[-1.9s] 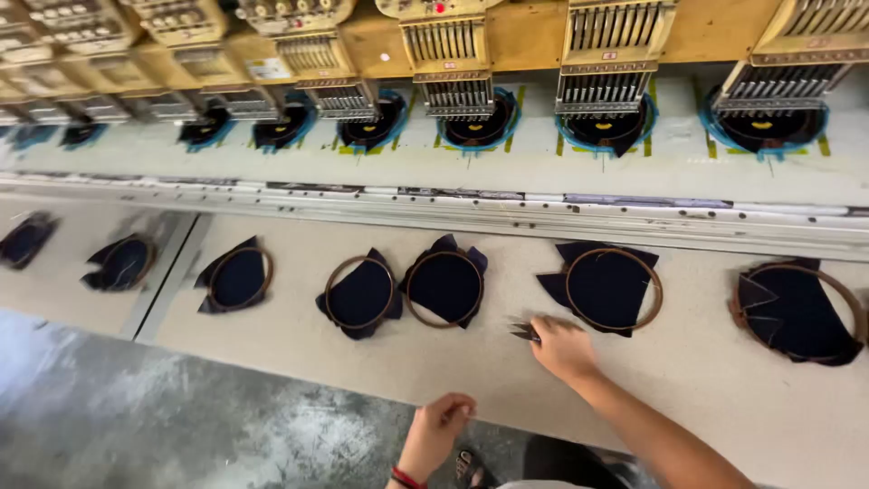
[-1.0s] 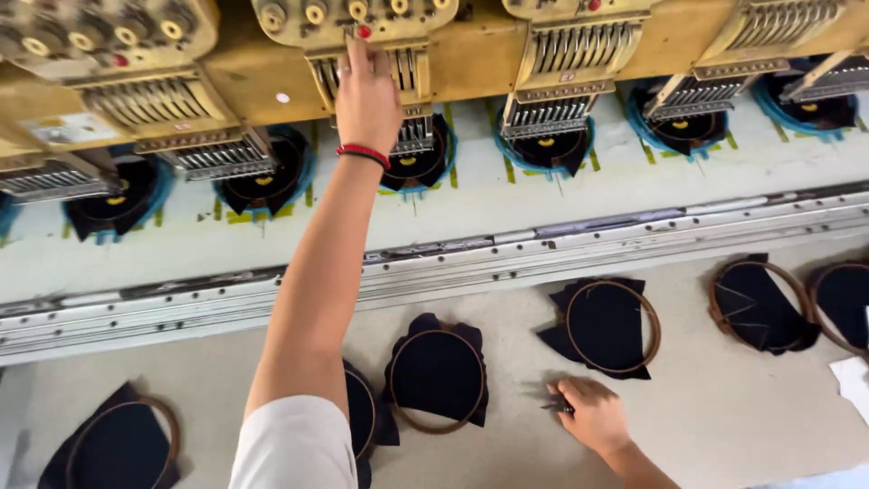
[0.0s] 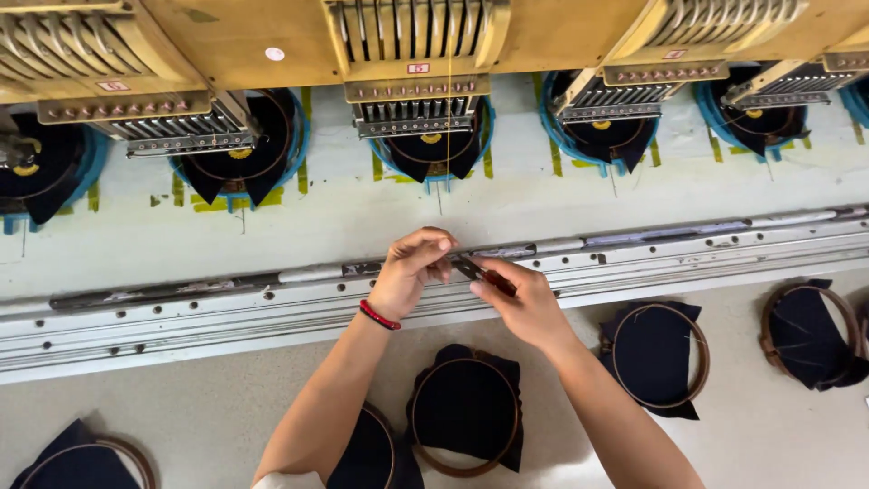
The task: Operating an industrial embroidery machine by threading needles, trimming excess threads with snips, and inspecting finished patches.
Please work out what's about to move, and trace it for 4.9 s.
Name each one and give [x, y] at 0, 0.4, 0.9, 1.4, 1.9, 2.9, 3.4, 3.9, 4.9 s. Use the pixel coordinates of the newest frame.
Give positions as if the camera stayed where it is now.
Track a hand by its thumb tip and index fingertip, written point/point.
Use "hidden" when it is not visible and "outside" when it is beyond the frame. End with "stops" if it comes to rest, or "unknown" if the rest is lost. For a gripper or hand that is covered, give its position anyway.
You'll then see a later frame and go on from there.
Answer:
thin yellow embroidery thread: [449, 170] [450, 136] [456, 118] [453, 112] [438, 123] [447, 135] [444, 139] [442, 153] [435, 146]
left hand: [447, 243]/[451, 244] [441, 234]/[444, 239] [444, 131]/[457, 128] [438, 106]/[455, 105] [442, 132]/[453, 144] [434, 136]/[447, 138] [449, 141]/[450, 149] [444, 154]/[445, 160] [428, 155]/[430, 147]
right hand: [473, 286]/[471, 270] [475, 288]/[465, 260] [459, 116]/[462, 112] [456, 87]/[451, 91] [449, 129]/[431, 118] [449, 125]/[447, 123] [440, 130]/[436, 126] [440, 149]/[438, 150] [445, 146]/[443, 151]

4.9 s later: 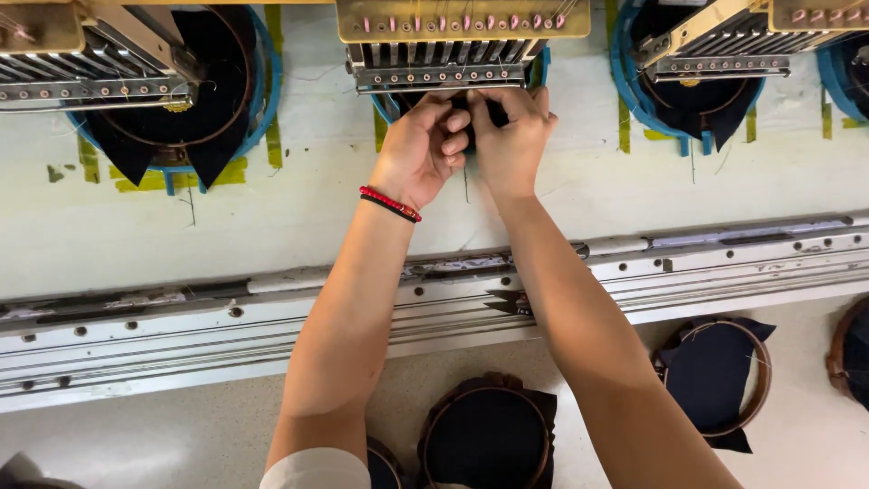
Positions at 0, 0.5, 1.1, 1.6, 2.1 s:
left hand: [452, 108]/[456, 98] [450, 106]/[455, 97] [451, 102]/[453, 98] [452, 101]/[454, 97] [462, 78]/[462, 87]

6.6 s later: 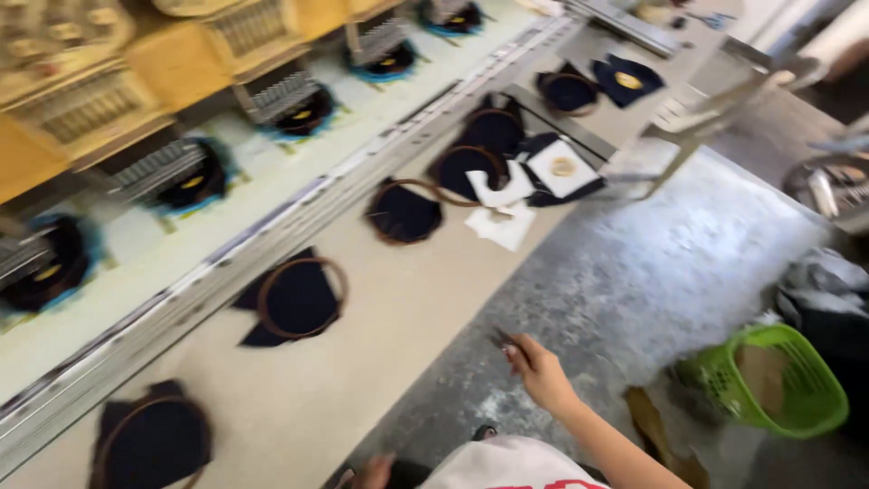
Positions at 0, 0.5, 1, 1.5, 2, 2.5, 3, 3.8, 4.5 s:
red-handled thread snips: [505, 342] [641, 289] [652, 173] [615, 63] [626, 77] [617, 71] [609, 66] [605, 33] [644, 27]
navy fabric panel with gold emblem: [561, 171] [561, 171] [558, 161] [626, 63] [606, 93] [609, 79] [613, 82] [609, 52] [658, 5]
white backing sheet: [561, 167] [561, 167] [557, 147] outside [535, 123] [662, 14] stops
left hand: [427, 438]/[418, 447] [571, 230]/[562, 213] [576, 167]/[566, 164] [637, 46]/[633, 48] [491, 165]/[493, 169] [606, 75]/[595, 53] [608, 82]/[609, 92] [616, 45]/[618, 49] [645, 15]/[655, 19]
right hand: [510, 349]/[503, 338] [630, 284]/[623, 290] [638, 170]/[633, 178] [610, 83]/[617, 88] [616, 92]/[616, 98] [612, 70]/[616, 73] [593, 84]/[599, 87] [609, 38]/[598, 36] [645, 34]/[641, 22]

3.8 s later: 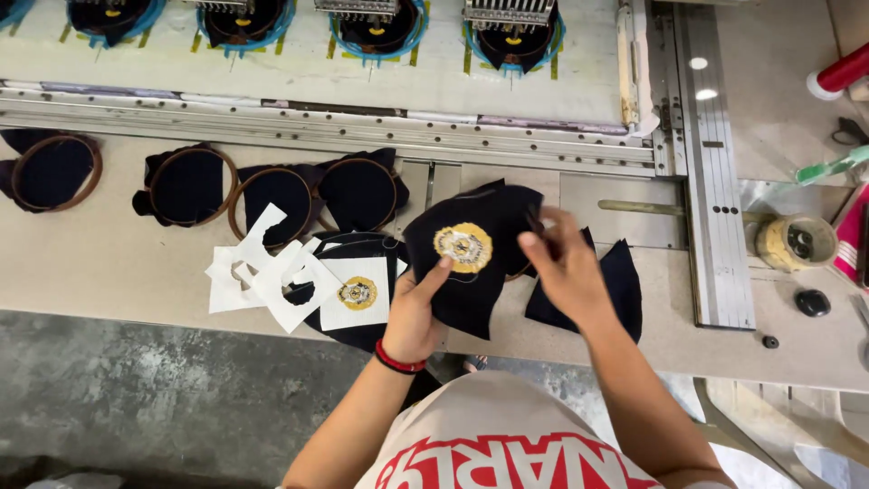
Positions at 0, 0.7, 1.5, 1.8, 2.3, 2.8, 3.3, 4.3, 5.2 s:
red-handled thread snips: [540, 225] [542, 271] [589, 245] [581, 273] [547, 283] [550, 287] [550, 285] [574, 280] [561, 284]
navy fabric panel with gold emblem: [468, 253] [480, 264] [492, 257] [468, 268] [464, 280] [468, 288] [471, 286] [481, 279] [477, 288]
left hand: [454, 252]/[459, 261] [459, 258]/[461, 278] [408, 269]/[453, 251] [465, 273]/[447, 239] [476, 323]/[478, 296] [474, 302]/[465, 272] [470, 300]/[459, 262] [481, 293]/[468, 262] [486, 312]/[470, 283]
right hand: [525, 236]/[541, 220] [535, 280]/[542, 261] [535, 260]/[551, 239] [556, 274]/[558, 232] [537, 296]/[553, 257] [542, 297]/[550, 264] [550, 290]/[548, 264] [572, 275]/[566, 262] [563, 271]/[548, 262]

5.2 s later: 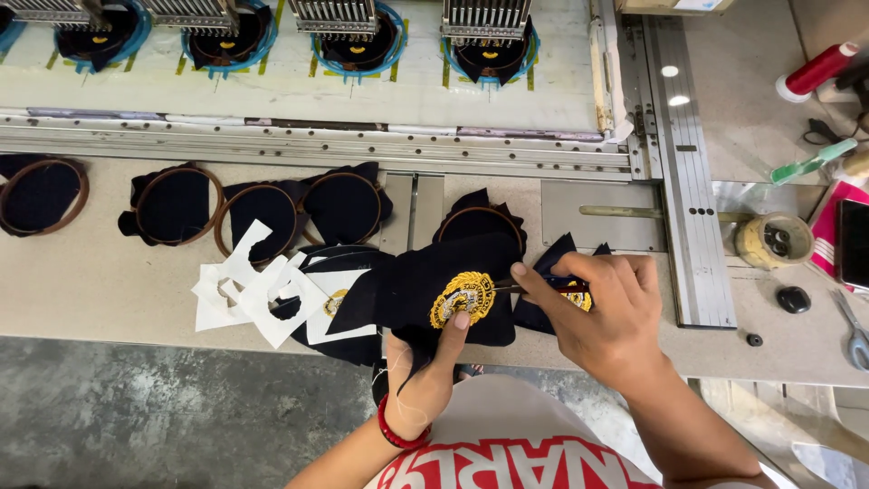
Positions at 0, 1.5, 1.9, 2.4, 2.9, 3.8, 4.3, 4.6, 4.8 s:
red-handled thread snips: [530, 285] [524, 290] [516, 296] [522, 308] [522, 309] [521, 305] [516, 311] stops
left hand: [461, 316]/[446, 288] [477, 313]/[451, 272] [474, 325]/[453, 301] stops
right hand: [533, 273]/[516, 264] [519, 288]/[517, 269] [515, 307]/[511, 276] [523, 315]/[518, 289] [523, 312]/[521, 291] [509, 318]/[506, 284] [515, 313]/[514, 293] stops

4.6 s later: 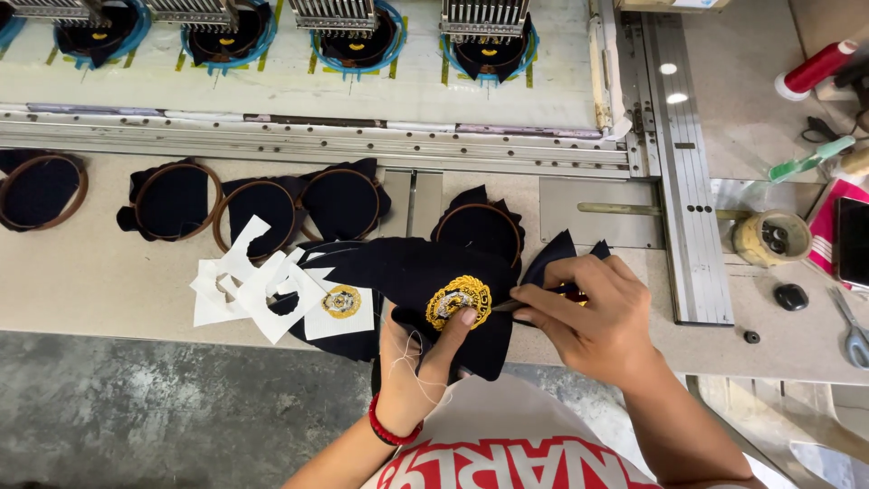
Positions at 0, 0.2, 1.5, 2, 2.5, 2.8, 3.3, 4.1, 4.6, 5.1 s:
red-handled thread snips: [516, 304] [514, 308] [513, 284] [513, 277] [517, 291] [515, 291] [512, 294] [519, 300] [514, 305] [521, 299]
navy fabric panel with gold emblem: [445, 296] [446, 297] [434, 287] [436, 285] [437, 298] [438, 304] [436, 307] [440, 310] stops
left hand: [468, 314]/[451, 288] [469, 314]/[449, 297] [472, 321]/[451, 283] [467, 330]/[454, 294] [473, 300]/[471, 280] [481, 312]/[472, 281] [475, 321]/[466, 289] [482, 316]/[483, 307] [479, 322]/[481, 317] [479, 320]/[465, 293]
right hand: [515, 304]/[516, 289] [511, 308]/[511, 291] [514, 294]/[521, 266] [517, 283]/[522, 259] [508, 302]/[517, 266] [513, 295]/[524, 271] [501, 304]/[498, 271] [513, 307]/[523, 278] [516, 312]/[523, 282] [526, 307]/[531, 282]

